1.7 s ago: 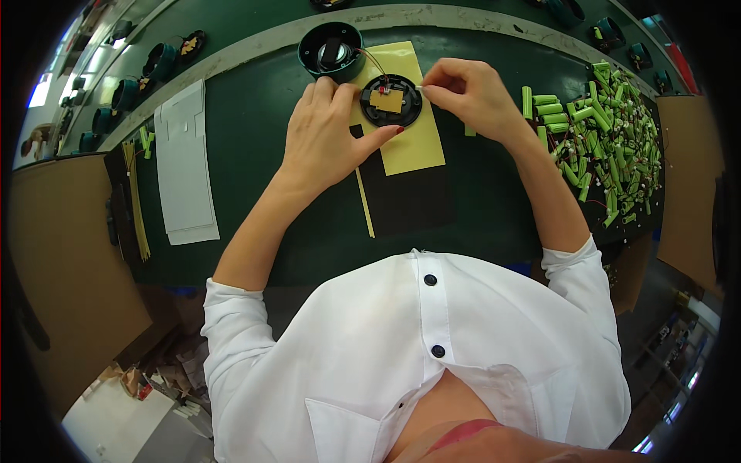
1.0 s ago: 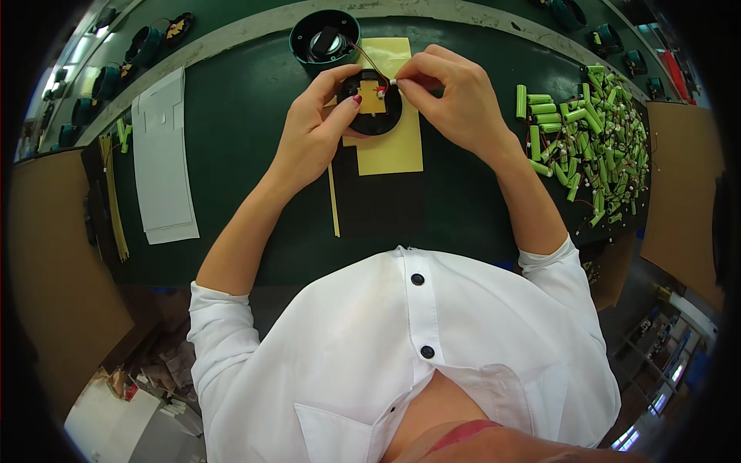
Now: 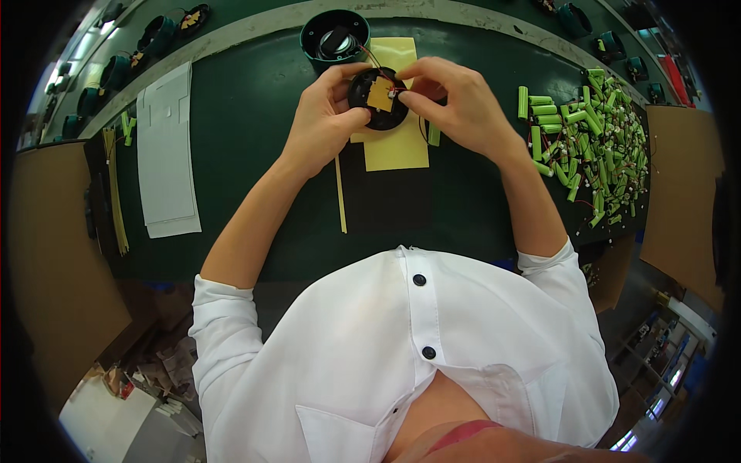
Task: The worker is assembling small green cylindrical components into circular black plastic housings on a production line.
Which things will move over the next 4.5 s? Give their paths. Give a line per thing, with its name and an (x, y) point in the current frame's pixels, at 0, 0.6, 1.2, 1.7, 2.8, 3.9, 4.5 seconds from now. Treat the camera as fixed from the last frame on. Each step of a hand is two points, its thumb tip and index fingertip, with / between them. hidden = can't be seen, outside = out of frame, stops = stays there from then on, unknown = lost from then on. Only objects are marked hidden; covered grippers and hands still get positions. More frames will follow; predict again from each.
dark green round speaker housing: (336, 41) (336, 41) (336, 41) (336, 41) (336, 41) (341, 34) outside
black disc with yellow circuit board: (379, 98) (373, 91) (367, 89) (369, 88) (369, 93) (325, 92) outside
green battery with wire: (434, 133) (403, 117) (367, 93) (363, 94) (363, 95) (321, 86) (316, 30)
left hand: (368, 106)/(371, 66) (365, 104)/(364, 62) (366, 88)/(358, 61) (370, 94)/(363, 61) (376, 92)/(362, 66) (327, 93)/(336, 48) outside
right hand: (403, 103)/(411, 85) (425, 125)/(421, 113) (411, 90)/(408, 71) (388, 96)/(399, 76) (389, 108)/(404, 93) (563, 95)/(573, 94) (582, 89)/(580, 89)

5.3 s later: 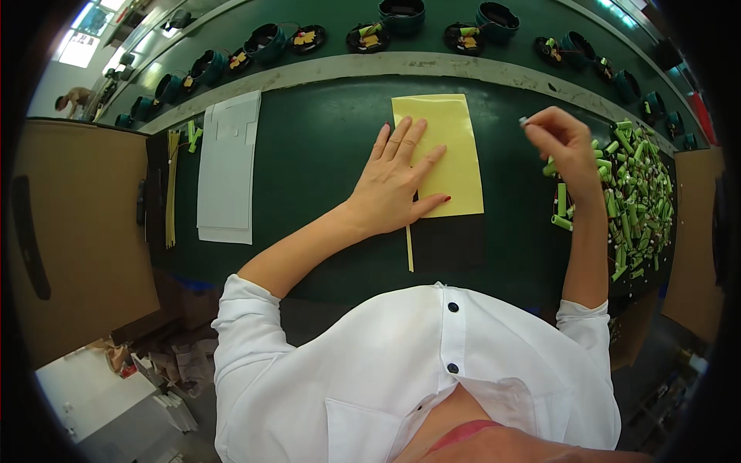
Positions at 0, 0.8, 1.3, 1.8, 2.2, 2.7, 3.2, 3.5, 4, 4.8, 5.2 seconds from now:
dark green round speaker housing: (265, 43) (270, 34) (396, 79) (419, 90) stops
black disc with yellow circuit board: (307, 39) (307, 39) (424, 157) (435, 155) (424, 144) (430, 147) (429, 149) (426, 143) (428, 141) (414, 136) (395, 132)
green battery with wire: (551, 168) (506, 175) (510, 167) (496, 172) (478, 147) (479, 154) (479, 160) (479, 163) (432, 149) (415, 139) (398, 136)
left hand: (444, 196)/(441, 147) (286, 41)/(258, 32) (389, 112)/(405, 67) (432, 172)/(417, 127) (434, 171)/(417, 116) (434, 173)/(425, 120) (432, 174)/(427, 122) (429, 169)/(419, 118) (434, 163)/(421, 120) (419, 145)/(410, 113) (399, 124)/(390, 108)
right hand: (530, 127)/(528, 129) (492, 134)/(488, 138) (506, 134)/(497, 133) (482, 148)/(481, 146) (460, 138)/(465, 134) (459, 144)/(463, 139) (452, 148)/(458, 140) (490, 172)/(493, 154) (447, 160)/(453, 148) (432, 149)/(437, 142) (417, 183)/(424, 170)

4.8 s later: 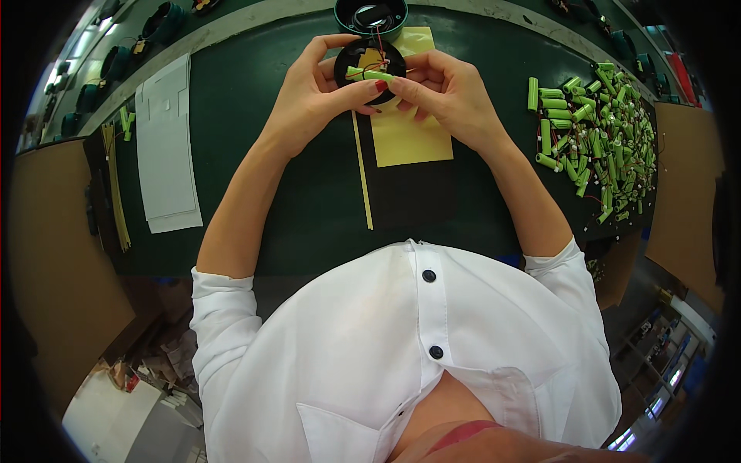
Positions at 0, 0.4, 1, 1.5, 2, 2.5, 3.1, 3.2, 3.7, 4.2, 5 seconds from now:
dark green round speaker housing: (370, 14) (370, 14) (370, 14) (370, 14) (379, 22) outside outside outside outside outside hidden
black disc with yellow circuit board: (369, 72) (347, 70) (370, 82) (357, 84) (356, 88) outside outside outside stops
green battery with wire: (370, 75) (350, 74) (373, 86) (355, 86) (349, 87) (315, 7) outside outside outside outside hidden
dark green round speaker housing: (163, 23) (163, 23) (163, 23) (163, 23) (163, 23) (163, 23) (163, 23) (163, 23) outside outside (330, 23)
black disc with yellow circuit board: (205, 3) (205, 3) (205, 3) (205, 3) (205, 3) (205, 3) (205, 3) (205, 3) (205, 3) outside (405, 69)
green battery with wire: hidden hidden hidden hidden hidden hidden hidden hidden (578, 98) (579, 78) (509, 98)
small black foam pad: (364, 125) (364, 125) (401, 94) hidden hidden hidden hidden hidden hidden hidden hidden
left hand: (377, 79)/(363, 45) (350, 59)/(338, 44) (375, 73)/(364, 54) (366, 75)/(356, 59) (360, 74)/(364, 37) outside outside outside (216, 4)/outside (280, 23)/outside (395, 96)/(373, 66)
right hand: (393, 82)/(397, 76) (378, 123)/(385, 108) (406, 92)/(415, 81) (386, 103)/(396, 87) (605, 110)/(614, 109) (599, 111)/(600, 111) (595, 120)/(596, 121) (598, 122)/(599, 127) (610, 99)/(609, 91) (578, 90)/(580, 76) (486, 51)/(484, 51)

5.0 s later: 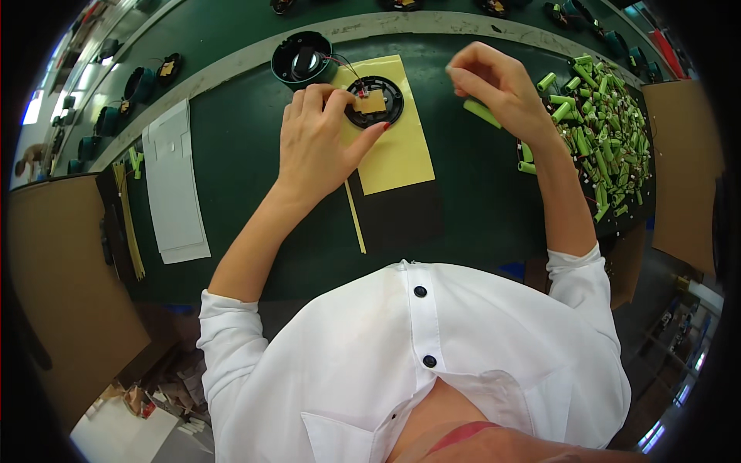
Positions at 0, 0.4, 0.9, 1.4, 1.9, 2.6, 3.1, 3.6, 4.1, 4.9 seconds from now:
black disc with yellow circuit board: (374, 102) (358, 107) (364, 115) (351, 115) stops
green battery with wire: (483, 113) (434, 123) (428, 121) hidden hidden (406, 121) (355, 120) (352, 123) (345, 119) (344, 117)
small black foam pad: (355, 183) (355, 183) (355, 183) (355, 183) (355, 183) (355, 183) (355, 183) (355, 183) (355, 183) (373, 113)
left hand: (375, 126)/(352, 100) (362, 120)/(340, 89) (344, 115)/(346, 94) (359, 132)/(342, 91) (358, 132)/(343, 90) (355, 126)/(349, 86) (362, 126)/(354, 86) (361, 125)/(351, 86) (355, 116)/(345, 85) (358, 114)/(352, 83)
right hand: (454, 71)/(453, 71) (391, 92)/(392, 93) (395, 85)/(401, 84) (385, 97)/(392, 95) (378, 104)/(387, 101) (413, 138)/(427, 112) (382, 126)/(376, 106) (375, 116)/(375, 107) (358, 176)/(368, 154) (375, 124)/(380, 105)

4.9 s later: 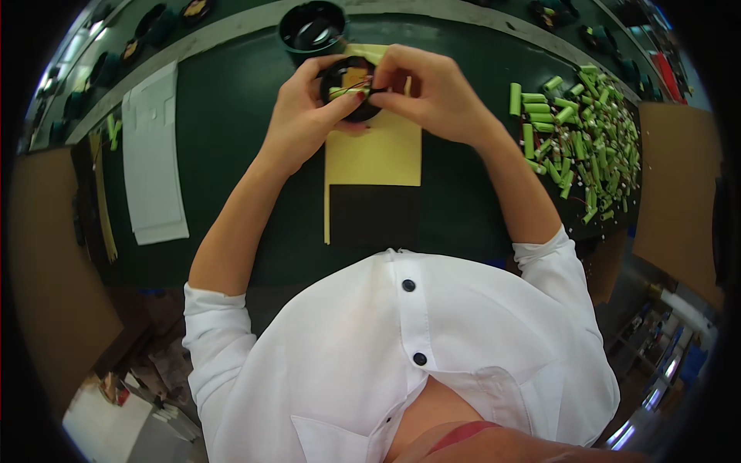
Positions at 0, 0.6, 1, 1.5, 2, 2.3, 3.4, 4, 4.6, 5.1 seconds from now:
dark green round speaker housing: (314, 31) (314, 31) (319, 37) (305, 1) outside stops
black disc with yellow circuit board: (352, 89) (354, 89) (342, 95) (266, 40) outside stops
green battery with wire: (346, 93) (344, 93) (329, 97) (295, 9) outside stops
green battery with wire: hidden hidden hidden hidden hidden hidden hidden hidden (464, 110) (453, 89)
left hand: (359, 91)/(353, 60) (343, 97)/(340, 65) (321, 101)/(319, 44) (262, 45)/(270, 22) outside (231, 52)/(259, 17) (320, 263)/(324, 260) (315, 252)/(321, 251) (309, 271)/(308, 251) (232, 27)/(223, 5)
right hand: (376, 104)/(384, 84) (367, 111)/(382, 96) (625, 93)/(630, 92) (606, 105)/(608, 105) (644, 121)/(641, 115) (594, 78)/(587, 75) (435, 67)/(433, 68) (445, 81)/(439, 79) (443, 55)/(434, 51) (426, 32)/(425, 35)

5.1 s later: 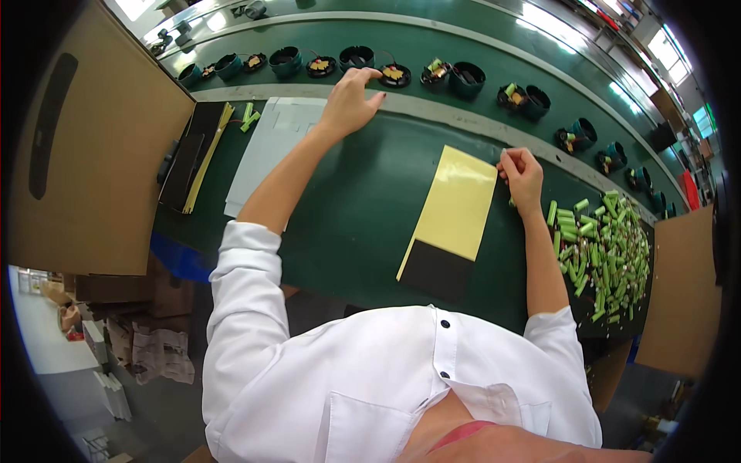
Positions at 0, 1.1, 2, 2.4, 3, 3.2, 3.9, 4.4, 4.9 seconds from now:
dark green round speaker housing: (357, 60) (436, 108) (444, 129) stops
black disc with yellow circuit board: (394, 75) (467, 175) (446, 175) stops
green battery with wire: (512, 201) (513, 196) hidden hidden hidden hidden (484, 197) (448, 179) (448, 180)
left hand: (385, 99)/(383, 79) (429, 134)/(434, 109) (443, 174)/(443, 154) (452, 175)/(448, 153) (451, 186)/(453, 155) (448, 187)/(453, 155) (440, 181)/(442, 155) (449, 175)/(444, 155) (451, 181)/(447, 157)
right hand: (503, 155)/(502, 156) (508, 160)/(503, 157) (478, 173)/(479, 172) (474, 178)/(480, 177) (472, 179)/(480, 179) (470, 181)/(475, 180) (490, 206)/(498, 198) (461, 186)/(461, 173) (464, 185)/(465, 175)

